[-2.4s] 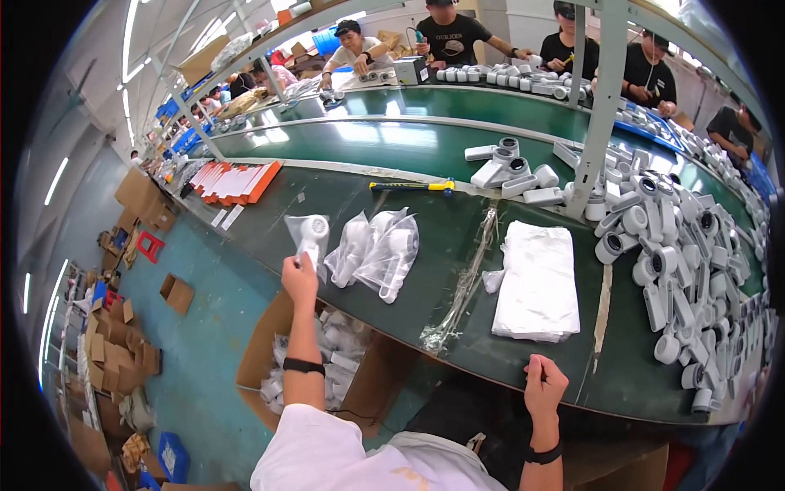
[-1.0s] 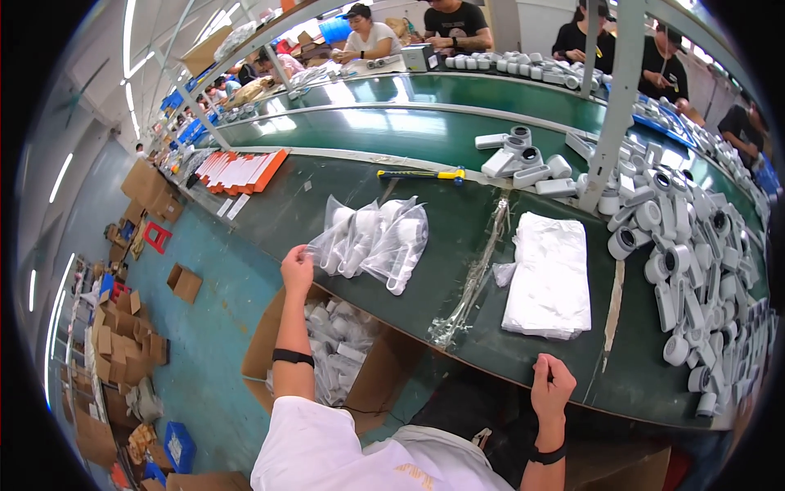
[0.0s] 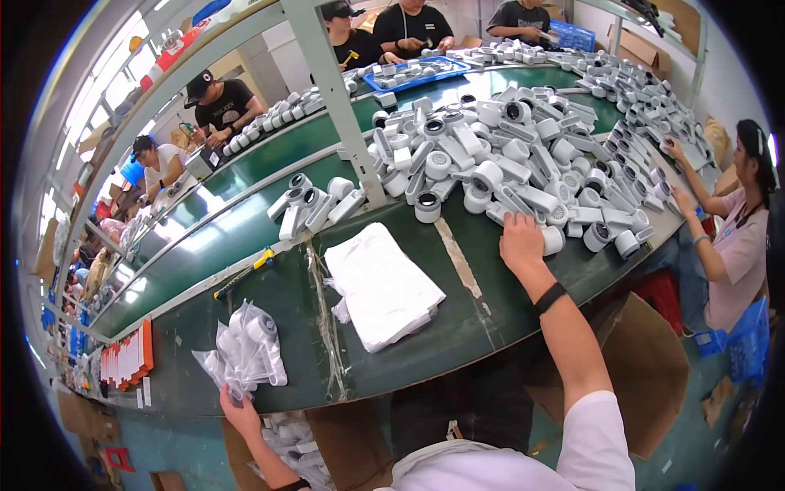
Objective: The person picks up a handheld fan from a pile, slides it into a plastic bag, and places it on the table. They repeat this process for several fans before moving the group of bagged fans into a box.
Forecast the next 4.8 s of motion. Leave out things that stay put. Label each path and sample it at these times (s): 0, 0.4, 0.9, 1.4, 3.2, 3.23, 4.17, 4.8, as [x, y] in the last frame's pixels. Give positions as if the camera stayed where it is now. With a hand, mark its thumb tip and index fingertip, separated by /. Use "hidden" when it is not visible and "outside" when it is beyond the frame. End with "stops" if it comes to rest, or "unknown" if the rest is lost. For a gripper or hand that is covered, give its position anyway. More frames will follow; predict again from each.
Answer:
white handheld fan: [509, 214] [483, 218] [491, 292] [459, 314] [407, 307] [405, 304] [361, 312] [347, 317]
clear plastic bag: hidden hidden [387, 276] [386, 279] [418, 297] [416, 295] [357, 303] [347, 312]
left hand: [247, 395]/[226, 381] [288, 369]/[268, 352] [400, 316]/[400, 311] [398, 300]/[397, 291] [415, 329]/[419, 310] [410, 329]/[414, 311] [385, 331]/[376, 312] [371, 327]/[374, 309]
right hand: [506, 235]/[511, 216] [489, 242]/[501, 221] [494, 331]/[482, 301] [455, 336]/[456, 325] [450, 313]/[450, 302] [451, 311]/[449, 304] [400, 334]/[404, 327] [397, 357]/[404, 345]

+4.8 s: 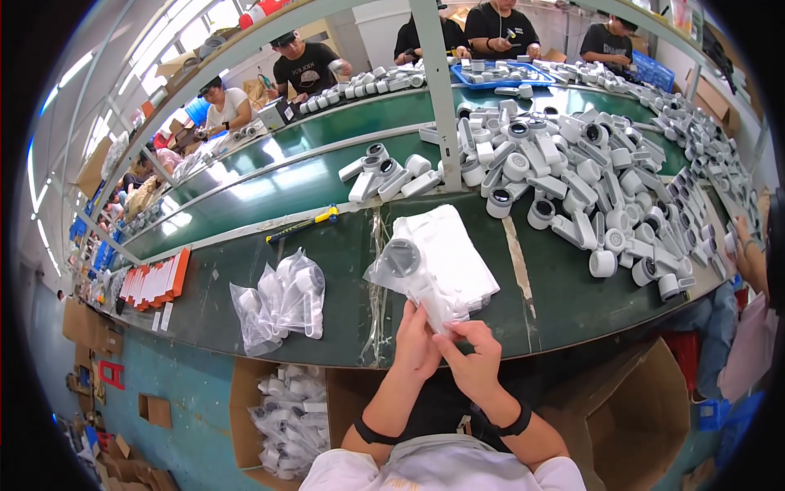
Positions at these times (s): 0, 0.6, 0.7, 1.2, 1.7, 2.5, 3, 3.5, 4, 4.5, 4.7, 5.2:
white handheld fan: [415, 281] [349, 294] [306, 294] [237, 326] [237, 306] stops
clear plastic bag: [410, 279] [348, 295] [308, 297] [236, 327] [235, 308] stops
left hand: [422, 301]/[428, 286] [353, 304]/[352, 290] [312, 313]/[306, 302] [238, 335]/[229, 336] [276, 307]/[254, 304] [300, 313]/[283, 293] [296, 317]/[283, 293] [295, 317]/[286, 293] [297, 315]/[285, 289] [298, 310]/[286, 287] stops
right hand: [441, 335]/[451, 326] [457, 344]/[461, 344] [464, 340]/[467, 342] stops

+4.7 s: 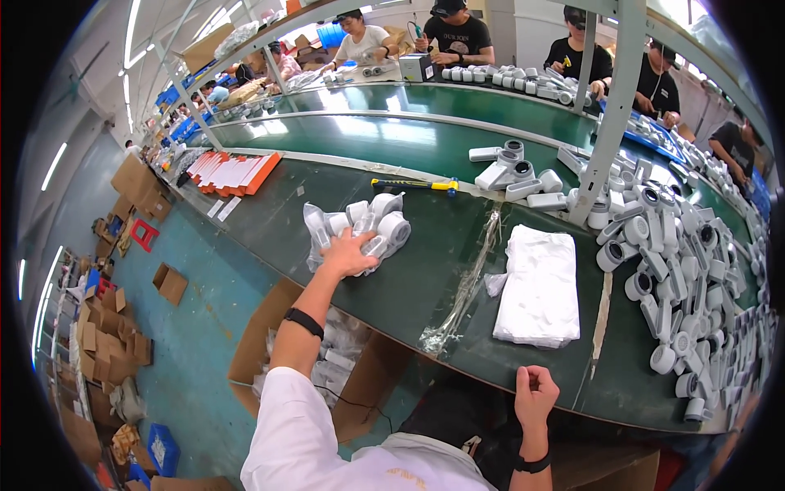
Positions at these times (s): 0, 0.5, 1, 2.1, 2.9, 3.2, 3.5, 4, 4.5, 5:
bunch of bagged fans: [367, 231] [365, 230] [371, 225] [510, 303] [512, 313] [520, 301] [508, 299] [501, 295] [497, 290] [518, 293]
left hand: [374, 262]/[372, 236] [374, 261]/[371, 239] [380, 266]/[378, 246] [487, 355]/[506, 338] [494, 372]/[520, 360] [492, 366]/[480, 326] [481, 364]/[455, 317] [475, 359]/[447, 312] [455, 346]/[429, 306] [414, 306]/[408, 288]
right hand: [522, 368]/[524, 371] [522, 367]/[524, 371] [522, 368]/[524, 371] [503, 326]/[493, 308] [533, 343]/[510, 308] [487, 330]/[505, 306] [463, 331]/[479, 312] [456, 328]/[481, 308] [458, 312]/[464, 298] [470, 322]/[484, 300]

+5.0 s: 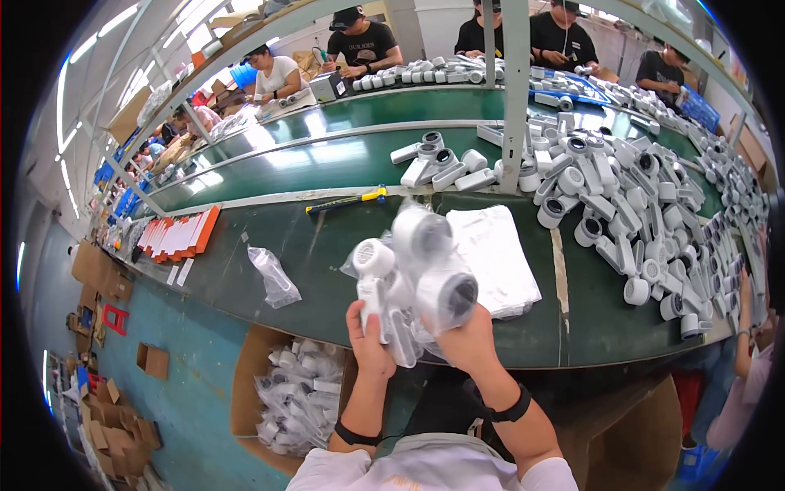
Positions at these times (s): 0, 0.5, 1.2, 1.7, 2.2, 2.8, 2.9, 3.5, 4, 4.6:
bunch of bagged fans: [435, 276] [443, 280] [477, 301] [464, 323] [466, 324] [423, 335] [423, 335] [431, 340] [332, 373] [288, 354]
pair of bagged fans: [383, 295] [362, 299] [302, 309] [268, 377] [298, 370] hidden hidden hidden hidden hidden
left hand: [375, 314]/[365, 299] [331, 320]/[341, 290] [279, 339]/[284, 307] [281, 387]/[270, 380] [324, 380]/[317, 377] [420, 376]/[409, 331] [416, 375]/[416, 331] [434, 394]/[411, 342] [346, 409]/[344, 371] [302, 356]/[285, 357]
right hand: [427, 315]/[434, 291] [435, 325]/[444, 290] [456, 348]/[464, 309] [463, 360]/[461, 332] [464, 361]/[462, 331] [416, 378]/[420, 349] [417, 378]/[425, 346] [433, 350]/[435, 330] [385, 391]/[394, 341] [443, 353]/[444, 352]

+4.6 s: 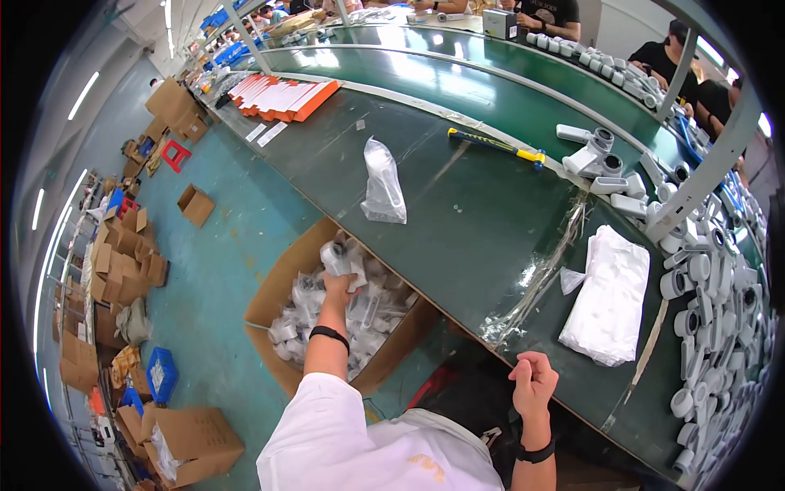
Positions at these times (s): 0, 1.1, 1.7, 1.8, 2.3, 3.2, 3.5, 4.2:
white handheld fan: [383, 182] [370, 218] [390, 299] hidden hidden hidden hidden hidden
clear plastic bag: [383, 184] [373, 215] [391, 299] hidden hidden hidden hidden hidden
white handheld fan: hidden hidden hidden hidden [710, 358] [705, 357] [700, 383] [650, 388]
left hand: [357, 273]/[338, 264] [357, 227]/[351, 206] [379, 314]/[374, 290] [378, 308]/[374, 288] [479, 290]/[479, 289] [512, 299]/[512, 297] [592, 340]/[596, 330] [608, 325]/[608, 322]
right hand: [521, 358]/[519, 356] [529, 364]/[522, 360] [521, 369]/[516, 363] [516, 368]/[515, 362] [537, 380]/[541, 373] [694, 370]/[704, 369] [669, 413]/[672, 396] [611, 381]/[619, 376]

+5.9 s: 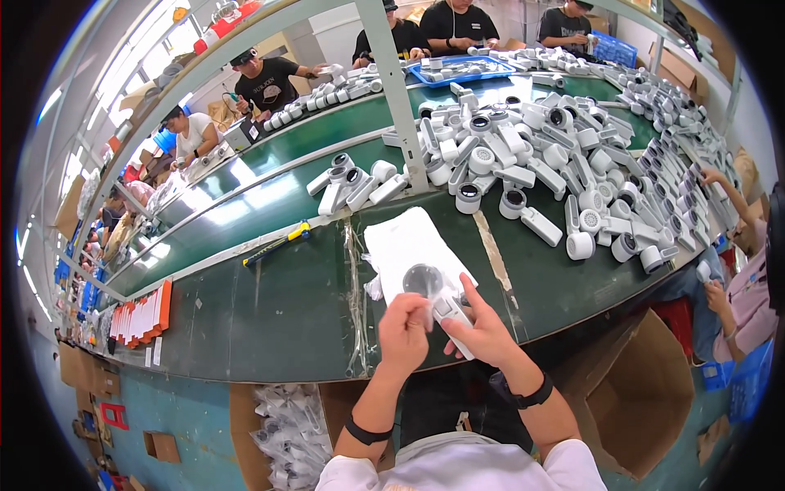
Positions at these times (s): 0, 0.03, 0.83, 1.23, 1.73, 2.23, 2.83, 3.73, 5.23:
white handheld fan: [438, 304] [438, 302] [377, 303] [275, 315] [257, 318] stops
clear plastic bag: [426, 287] [426, 287] [372, 302] [279, 314] [257, 318] [260, 324] stops
white handheld fan: [529, 216] [529, 216] [529, 216] [529, 216] [516, 212] [507, 281] [479, 278] [476, 274] [456, 301]
clear plastic bag: hidden hidden hidden hidden hidden [416, 260] [417, 270] [439, 279] [448, 285]
left hand: [414, 307]/[418, 304] [424, 311]/[429, 308] [394, 329]/[393, 308] [290, 339]/[282, 332] [281, 328]/[257, 323] [426, 296]/[422, 292] [430, 292]/[424, 285] [440, 295]/[440, 292] [453, 310]/[454, 302]
right hand: [448, 324]/[461, 279] [447, 324]/[461, 278] [416, 310]/[417, 302] [468, 272]/[475, 260] [522, 231]/[532, 211] [498, 303]/[498, 296] [463, 301]/[468, 295] [449, 297]/[459, 290] [458, 309]/[465, 282]

